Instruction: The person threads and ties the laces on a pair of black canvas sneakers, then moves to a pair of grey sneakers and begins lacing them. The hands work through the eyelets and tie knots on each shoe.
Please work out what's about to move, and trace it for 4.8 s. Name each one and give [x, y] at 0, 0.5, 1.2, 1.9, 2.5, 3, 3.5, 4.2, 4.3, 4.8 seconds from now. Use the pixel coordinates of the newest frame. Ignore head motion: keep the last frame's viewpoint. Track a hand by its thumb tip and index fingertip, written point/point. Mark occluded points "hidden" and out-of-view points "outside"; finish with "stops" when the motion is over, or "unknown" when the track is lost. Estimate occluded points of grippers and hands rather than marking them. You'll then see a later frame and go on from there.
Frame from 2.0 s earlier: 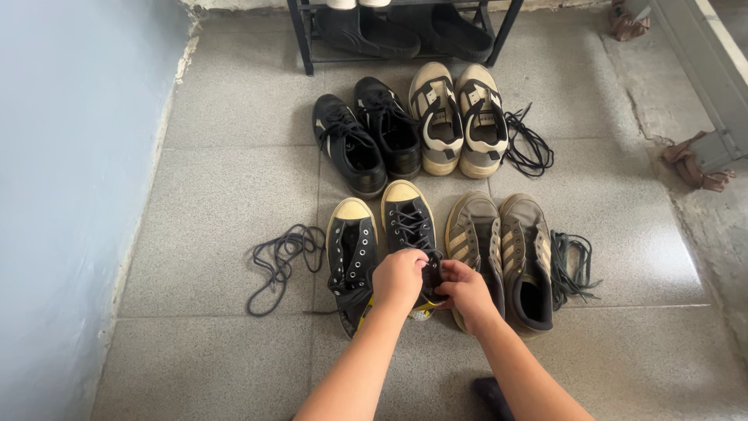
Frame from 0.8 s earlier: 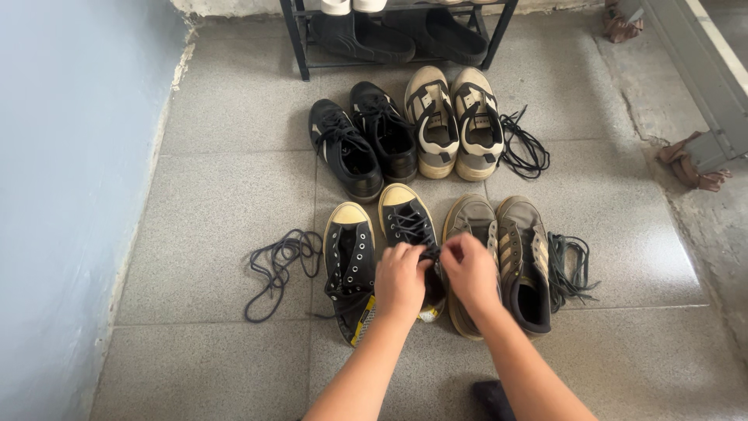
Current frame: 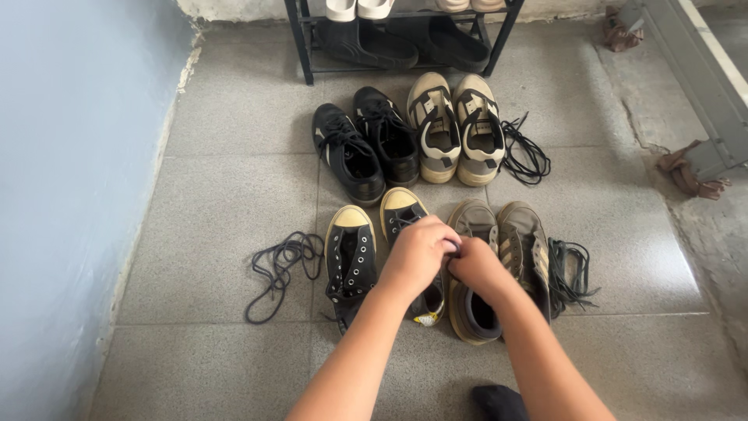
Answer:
dark grey shoelace: [437, 246] [422, 255] [420, 249] [421, 244] [428, 246] [421, 241] [420, 237] [417, 259] stops
left hand: [452, 245]/[458, 240] [379, 255]/[381, 260] [401, 238]/[398, 233] [409, 224]/[411, 226] [434, 211]/[441, 200] [419, 236]/[415, 235] [427, 243]/[418, 221] [366, 251]/[366, 254] [374, 236]/[378, 242] [369, 239]/[374, 245]
right hand: [444, 260]/[440, 254] [463, 247]/[468, 253] [447, 275]/[445, 263] [445, 244]/[448, 235] [432, 244]/[424, 241] [427, 236]/[423, 234] [430, 230]/[422, 233] [458, 254]/[460, 252] [448, 256]/[446, 250] [476, 255]/[484, 253]

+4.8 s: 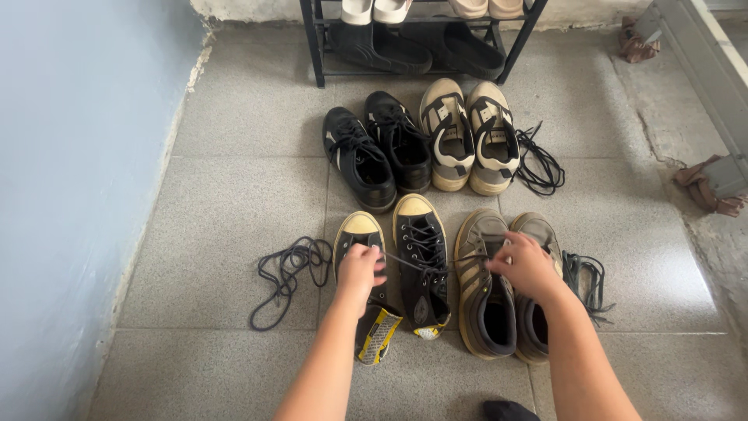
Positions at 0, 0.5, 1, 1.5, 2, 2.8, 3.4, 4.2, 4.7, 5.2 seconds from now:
dark grey shoelace: [427, 265] [429, 254] [434, 256] [427, 256] [429, 254] [418, 250] stops
long dark grey shoelace: [289, 274] [289, 274] [289, 274] [289, 274] [289, 274] [289, 274] [311, 255] [308, 248] [348, 233] [364, 238]
left hand: [376, 246]/[381, 252] [425, 259]/[430, 245] [439, 268]/[437, 254] [419, 250]/[427, 250] [414, 258]/[430, 248] [319, 261]/[316, 253] [289, 280]/[289, 271] [317, 246]/[315, 207] [353, 244]/[327, 211] [352, 256]/[355, 249]
right hand: [485, 265]/[493, 263] [445, 256]/[438, 248] [443, 257]/[440, 259] [442, 267]/[439, 258] [442, 262]/[441, 255] [416, 252]/[423, 239] [305, 284]/[301, 274] [312, 236]/[306, 226] [381, 213]/[377, 201] [368, 258]/[367, 247]

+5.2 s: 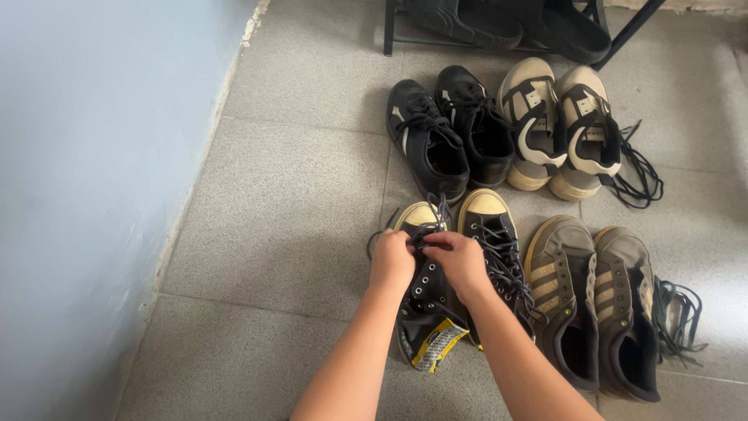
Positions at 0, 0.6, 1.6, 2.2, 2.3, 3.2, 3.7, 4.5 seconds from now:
black canvas high-top sneaker: [425, 285] [424, 279] [422, 283] [420, 283] [419, 282] [412, 285] [412, 287] [410, 294]
long dark grey shoelace: [425, 229] [468, 214] [486, 208] [498, 220] [498, 219] [492, 220] [487, 220] [485, 220]
left hand: [408, 246]/[411, 238] [473, 216]/[468, 207] [433, 261]/[432, 251] [427, 256]/[431, 241] [423, 254]/[430, 242] [395, 245]/[396, 245] [395, 260]/[382, 245] [392, 250]/[390, 244]
right hand: [428, 251]/[427, 238] [461, 225]/[455, 215] [472, 234]/[467, 215] [448, 244]/[447, 242] [442, 245]/[442, 241] [409, 253]/[405, 240] [406, 250]/[402, 244] [405, 252]/[408, 248]

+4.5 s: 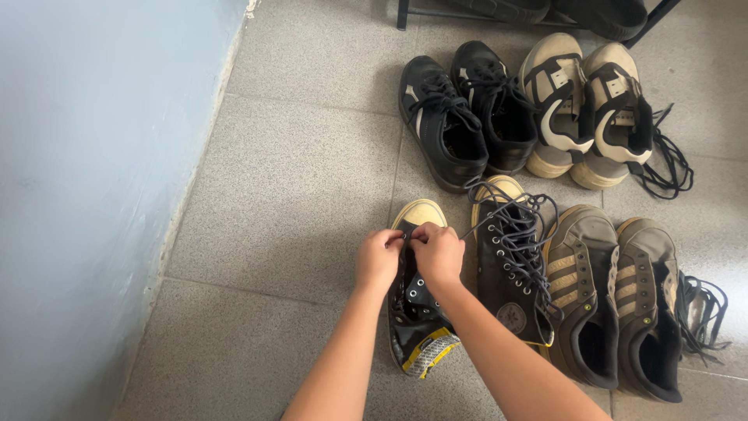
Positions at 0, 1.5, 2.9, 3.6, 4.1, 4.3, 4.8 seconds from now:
black canvas high-top sneaker: [418, 287] [416, 281] [376, 268] [394, 282] stops
long dark grey shoelace: [500, 210] [415, 228] [448, 221] [419, 241] [423, 224] [415, 222] [409, 227]
left hand: [400, 240]/[398, 234] [357, 161]/[362, 161] [437, 208]/[449, 182] [375, 251]/[366, 233] [374, 217]/[379, 216] [363, 221]/[354, 191] [366, 221]/[366, 205]
right hand: [414, 243]/[417, 239] [450, 242]/[442, 224] [452, 197]/[451, 187] [413, 303]/[421, 307] [495, 223]/[488, 209] [493, 211]/[489, 198] [479, 221]/[475, 210]

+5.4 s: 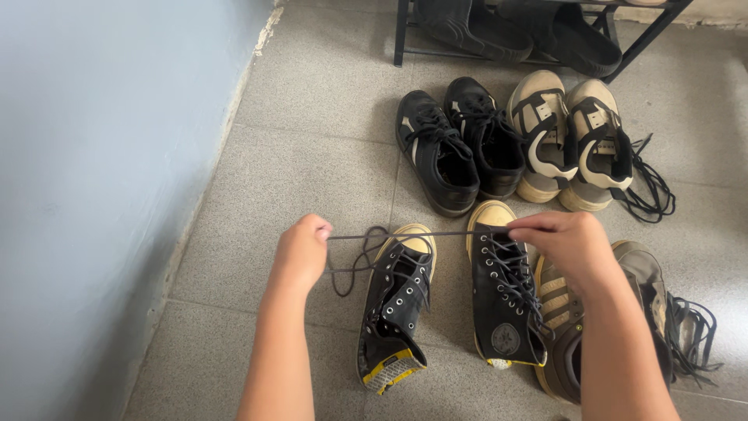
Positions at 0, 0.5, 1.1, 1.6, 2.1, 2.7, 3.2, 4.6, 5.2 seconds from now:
long dark grey shoelace: [392, 244] [417, 248] [432, 241] [380, 217] [434, 223] [394, 208] [462, 195] [423, 224] [421, 226]
left hand: [325, 228]/[328, 229] [398, 218]/[402, 213] [453, 222]/[456, 216] [271, 116]/[285, 119] [424, 215]/[430, 222] [357, 164]/[366, 163] [440, 200]/[449, 204] [405, 218]/[411, 215] [400, 204]/[406, 210]
right hand: [512, 235]/[509, 226] [501, 215]/[500, 204] [459, 228]/[465, 217] [452, 253]/[442, 247] [450, 223]/[443, 222] [448, 211]/[441, 204] [453, 194]/[448, 181] [430, 218]/[424, 210] [470, 215]/[472, 194]

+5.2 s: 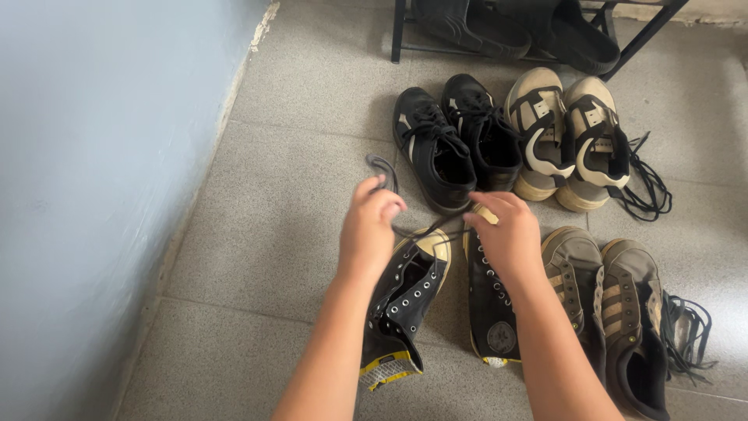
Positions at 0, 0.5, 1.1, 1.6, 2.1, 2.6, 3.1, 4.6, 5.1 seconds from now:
black canvas high-top sneaker: [402, 303] [402, 303] [402, 301] [402, 295] [408, 298] [408, 298] [414, 297] [419, 301] [421, 302]
long dark grey shoelace: [417, 225] [447, 218] [429, 225] [419, 214] [432, 218] [435, 215] [454, 220] [427, 217] [424, 223]
left hand: [396, 202]/[402, 208] [448, 208]/[449, 189] [457, 265]/[442, 248] [444, 233]/[454, 241] [467, 242]/[470, 261] [458, 307]/[455, 311] [421, 261]/[422, 266] [392, 296]/[394, 272] [399, 294]/[396, 268]
right hand: [466, 213]/[468, 192] [458, 208]/[458, 197] [478, 233]/[487, 242] [451, 261]/[445, 264] [472, 237]/[460, 236] [504, 206]/[480, 207] [701, 121]/[671, 116] [451, 255]/[456, 253] [413, 271]/[412, 267]

